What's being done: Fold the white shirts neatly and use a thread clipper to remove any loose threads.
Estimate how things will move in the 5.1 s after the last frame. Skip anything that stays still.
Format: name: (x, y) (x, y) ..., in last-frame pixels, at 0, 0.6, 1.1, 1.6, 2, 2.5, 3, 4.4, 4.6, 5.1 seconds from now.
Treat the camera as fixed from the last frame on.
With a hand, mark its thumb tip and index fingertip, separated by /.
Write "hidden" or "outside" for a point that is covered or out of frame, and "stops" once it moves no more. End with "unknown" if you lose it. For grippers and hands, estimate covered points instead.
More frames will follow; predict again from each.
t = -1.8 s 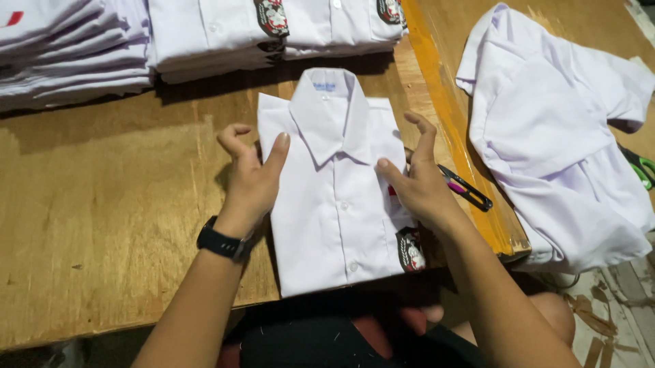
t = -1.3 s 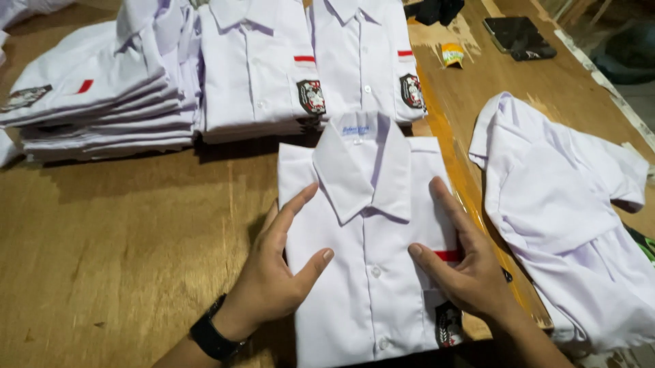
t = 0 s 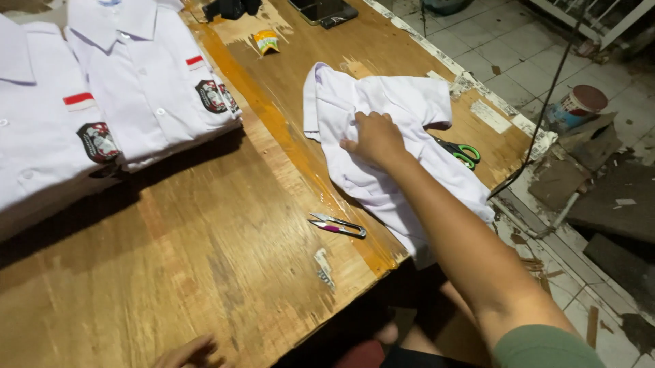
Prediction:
unfolded white shirt: (394, 153) (406, 159) (425, 143) (504, 139) (602, 148) outside outside outside outside (171, 342)
left hand: (255, 366)/(240, 326) (339, 117)/(319, 125) (386, 84)/(395, 75) (384, 160)/(402, 147) (436, 163)/(437, 135) (239, 329)/(266, 303) outside (61, 360)/(68, 343) outside/(72, 354) (93, 295)/(78, 258)
right hand: (344, 145)/(358, 120) (357, 134)/(358, 121) (412, 99)/(428, 74) (539, 112)/(542, 103) outside outside/(457, 323) outside/(349, 333) (256, 249)/(243, 228) (254, 238)/(250, 244) (243, 216)/(228, 201)

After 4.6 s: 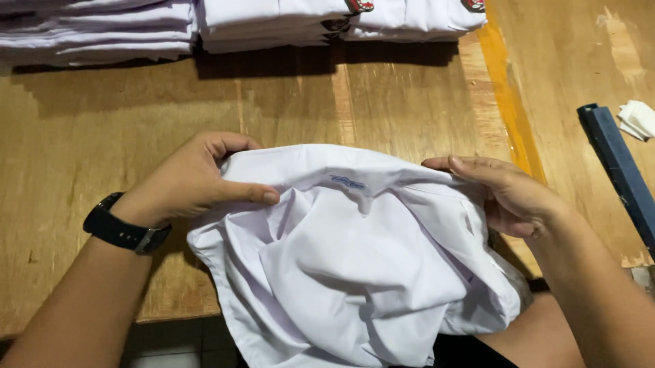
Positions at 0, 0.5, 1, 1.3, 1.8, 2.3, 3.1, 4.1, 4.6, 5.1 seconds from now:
unfolded white shirt: (353, 256) (358, 223) (361, 218) (357, 217) (368, 209) (360, 219) (355, 248) (346, 263) (341, 234) (328, 181)
black and pink thread clipper: (526, 201) (526, 201) (526, 201) (526, 201) (526, 201) (526, 201) (517, 193) (534, 187) (331, 123) (335, 137)
left hand: (275, 200)/(268, 178) (291, 135)/(296, 92) (371, 206)/(367, 134) (365, 207)/(358, 126) (374, 200)/(391, 155) (373, 201)/(389, 161) (371, 202)/(378, 155) (343, 180)/(341, 149) (298, 175)/(277, 98) (294, 167)/(275, 96)
right hand: (453, 160)/(428, 163) (430, 131)/(431, 108) (365, 181)/(353, 161) (358, 176)/(361, 170) (505, 107)/(535, 66) (404, 125)/(409, 129) (533, 191)/(538, 178) (540, 192)/(548, 173) (309, 151)/(303, 118) (330, 128)/(326, 121)

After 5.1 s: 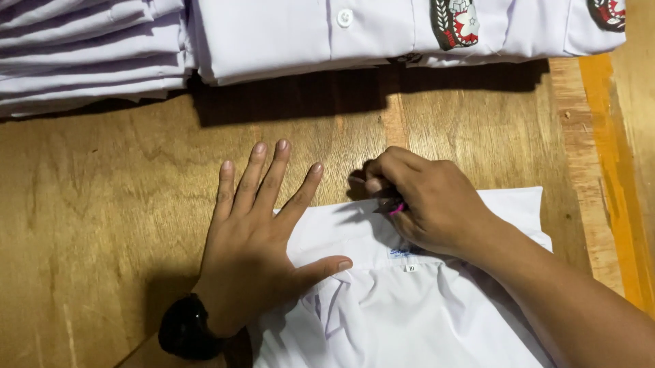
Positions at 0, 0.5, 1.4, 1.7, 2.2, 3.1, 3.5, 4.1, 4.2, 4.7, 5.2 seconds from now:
unfolded white shirt: (404, 302) (416, 304) (416, 322) (405, 326) (409, 338) (414, 324) (413, 317) (408, 321) (407, 321) (409, 339) (425, 328)
black and pink thread clipper: (391, 205) (584, 171) (597, 134) (377, 263) (330, 280) (450, 241) (409, 224) (571, 140) (524, 203) (354, 276) (590, 235)
left hand: (351, 268)/(318, 167) (350, 267)/(320, 165) (355, 286)/(321, 167) (358, 302)/(318, 166) (354, 307)/(310, 167) (387, 328)/(398, 274) (386, 323)/(392, 268) (368, 290)/(340, 188) (373, 294)/(338, 183) (369, 295)/(334, 183) (369, 292)/(329, 214)
right hand: (386, 196)/(380, 186) (446, 215)/(428, 160) (572, 123)/(583, 101) (353, 257)/(341, 230) (350, 272)/(332, 242) (419, 239)/(441, 199) (388, 224)/(381, 206) (554, 149)/(569, 99) (483, 199)/(477, 158) (361, 271)/(358, 229) (516, 239)/(549, 224)

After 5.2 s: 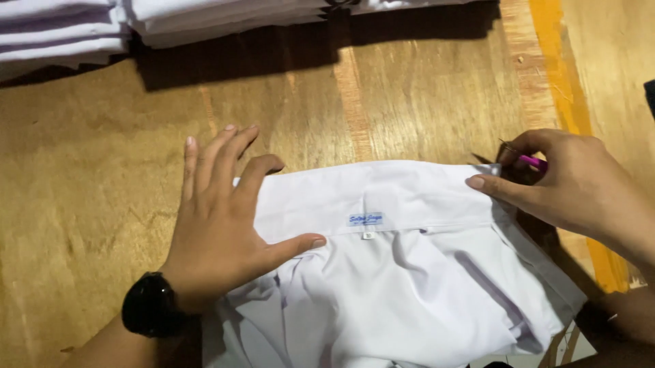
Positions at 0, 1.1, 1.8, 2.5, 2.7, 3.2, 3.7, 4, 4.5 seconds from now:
unfolded white shirt: (384, 276) (411, 215) (435, 222) (426, 208) (420, 191) (418, 169) (424, 183) (418, 193) (424, 198)
black and pink thread clipper: (528, 160) (552, 179) (582, 148) (356, 161) (350, 174) (377, 163) (339, 187) (355, 181) (386, 171)
left hand: (323, 243)/(279, 170) (285, 174)/(226, 197) (284, 168)/(273, 169) (276, 154)/(274, 132) (274, 152)/(266, 118) (286, 168)/(294, 133) (299, 185)/(313, 160) (299, 178)/(305, 147) (310, 180)/(303, 152)
right hand: (470, 183)/(503, 168) (515, 185)/(529, 137) (563, 148)/(549, 111) (325, 151)/(303, 121) (331, 157)/(297, 129) (316, 143)/(313, 118) (332, 138)/(331, 130) outside/(562, 18) (319, 163)/(315, 148)

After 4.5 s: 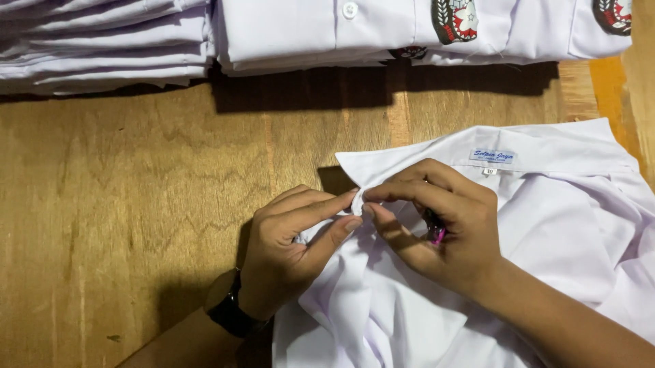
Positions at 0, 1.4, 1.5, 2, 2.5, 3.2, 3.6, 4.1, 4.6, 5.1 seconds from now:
unfolded white shirt: (471, 261) (478, 264) (476, 264) (478, 265) (475, 269) (467, 262) (457, 256) (448, 253) (450, 257) (451, 258)
black and pink thread clipper: (435, 227) (451, 222) (436, 220) (418, 229) (430, 204) (421, 196) (415, 192) (401, 203) (397, 198) (381, 202)
left hand: (359, 223)/(355, 195) (351, 211)/(353, 190) (353, 213)/(356, 195) (352, 211)/(362, 205) (354, 217)/(362, 195) (347, 208)/(347, 185) (343, 204)/(340, 189) (351, 212)/(350, 203) (347, 209)/(346, 203) (356, 216)/(353, 220)
right hand: (371, 209)/(369, 195) (388, 200)/(388, 188) (373, 204)/(372, 195) (373, 220)/(379, 212) (392, 204)/(396, 208) (642, 143)/(652, 127) (402, 208)/(394, 182) (387, 214)/(400, 199) (381, 207)/(391, 194) (369, 210)/(379, 196)

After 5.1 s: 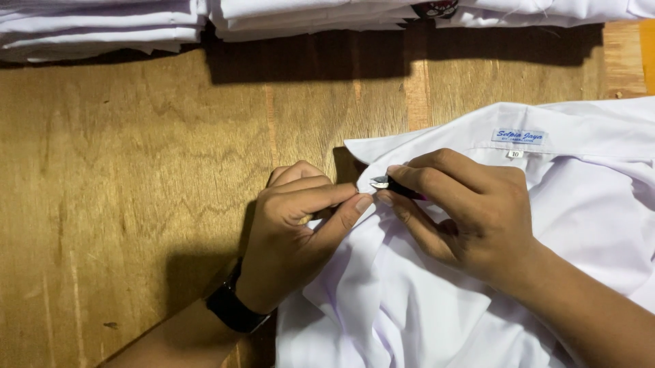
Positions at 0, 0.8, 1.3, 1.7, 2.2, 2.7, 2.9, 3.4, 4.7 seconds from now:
unfolded white shirt: (476, 250) (481, 257) (482, 255) (478, 254) (487, 261) (488, 262) stops
black and pink thread clipper: (397, 187) (458, 176) (585, 116) outside (429, 188) (435, 173) (441, 163) (414, 167) (433, 172)
left hand: (368, 202)/(364, 206) (369, 200)/(363, 205) (368, 201)/(362, 209) (360, 194)/(351, 201) (356, 189)/(356, 180) (345, 180)/(347, 188) (343, 180)/(346, 187) (344, 180)/(345, 183) (349, 188)/(349, 192)
right hand: (383, 195)/(395, 179) (395, 196)/(410, 159) (556, 94)/(550, 113) (557, 58)/(613, 37) (407, 192)/(381, 169) (400, 171)/(388, 148) (392, 163)/(392, 136) (397, 178)/(404, 152) (394, 188)/(403, 152)

